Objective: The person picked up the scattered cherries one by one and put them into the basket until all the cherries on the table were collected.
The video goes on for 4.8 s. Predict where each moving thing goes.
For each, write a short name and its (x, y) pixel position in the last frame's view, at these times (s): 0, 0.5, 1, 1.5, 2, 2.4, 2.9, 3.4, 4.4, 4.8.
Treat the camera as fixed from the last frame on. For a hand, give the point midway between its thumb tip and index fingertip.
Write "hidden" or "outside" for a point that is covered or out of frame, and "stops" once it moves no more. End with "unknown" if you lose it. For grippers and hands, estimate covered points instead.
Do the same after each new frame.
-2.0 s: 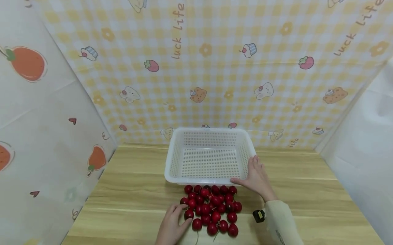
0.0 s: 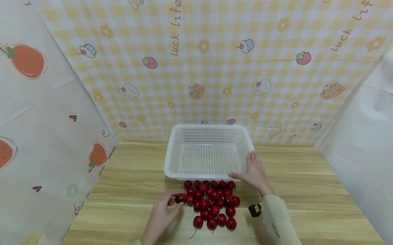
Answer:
dark red cherry: (181, 198) (186, 167) (195, 152) (195, 143) (197, 140) (198, 140) (198, 143) (201, 158) stops
left hand: (179, 200) (186, 170) (194, 154) (194, 145) (196, 142) (196, 142) (195, 145) (195, 146) (189, 153) (185, 168)

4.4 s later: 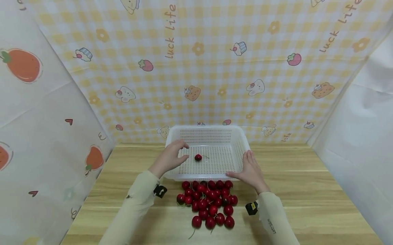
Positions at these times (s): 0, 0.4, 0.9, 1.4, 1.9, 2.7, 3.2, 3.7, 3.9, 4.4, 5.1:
red cherry: (196, 222) (196, 222) (196, 222) (196, 222) (196, 222) (197, 222) (196, 221) (193, 212) (190, 206) (187, 180) (196, 144)
left hand: (186, 153) (182, 168) (189, 191) (195, 212) (195, 219) (200, 225) (199, 226) (195, 215) (191, 208) (188, 182) (197, 146)

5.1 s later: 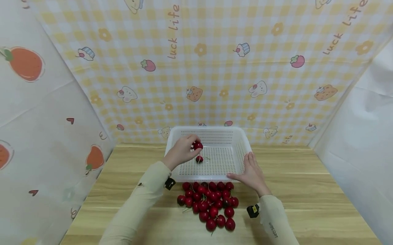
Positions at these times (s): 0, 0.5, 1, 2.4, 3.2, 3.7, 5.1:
red cherry: (198, 146) (197, 132) (193, 133) (214, 146) stops
left hand: (198, 147) (199, 134) (192, 135) (195, 143) (190, 147) (184, 161) (181, 200)

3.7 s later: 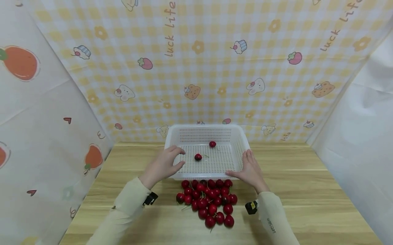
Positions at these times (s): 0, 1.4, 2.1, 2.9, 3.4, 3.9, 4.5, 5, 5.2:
dark red cherry: (180, 198) (179, 197) (180, 194) (187, 191) (192, 171) (188, 145) (191, 134) stops
left hand: (182, 159) (180, 198) (180, 198) (188, 194) (193, 174) (188, 149) (189, 136) stops

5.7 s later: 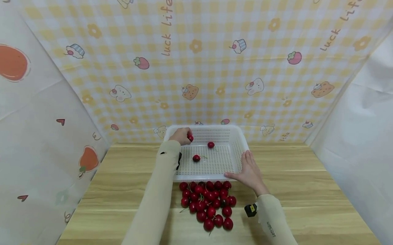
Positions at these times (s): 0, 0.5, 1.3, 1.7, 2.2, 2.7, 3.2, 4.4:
dark red cherry: (190, 138) (196, 152) stops
left hand: (188, 140) (189, 138) (188, 138) (181, 157) (185, 182) (185, 197) (188, 200) (185, 202)

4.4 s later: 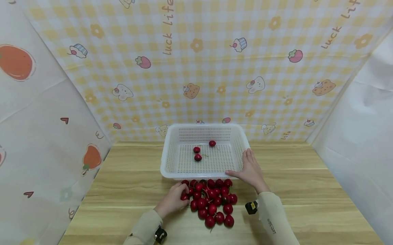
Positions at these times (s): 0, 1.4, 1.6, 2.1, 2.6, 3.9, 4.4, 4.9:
red cherry: (185, 196) (186, 165) (185, 155) (184, 137) (183, 137) (188, 143) (190, 154) (190, 154)
left hand: (186, 199) (187, 167) (187, 157) (186, 137) (183, 135) (187, 143) (189, 137) (188, 154)

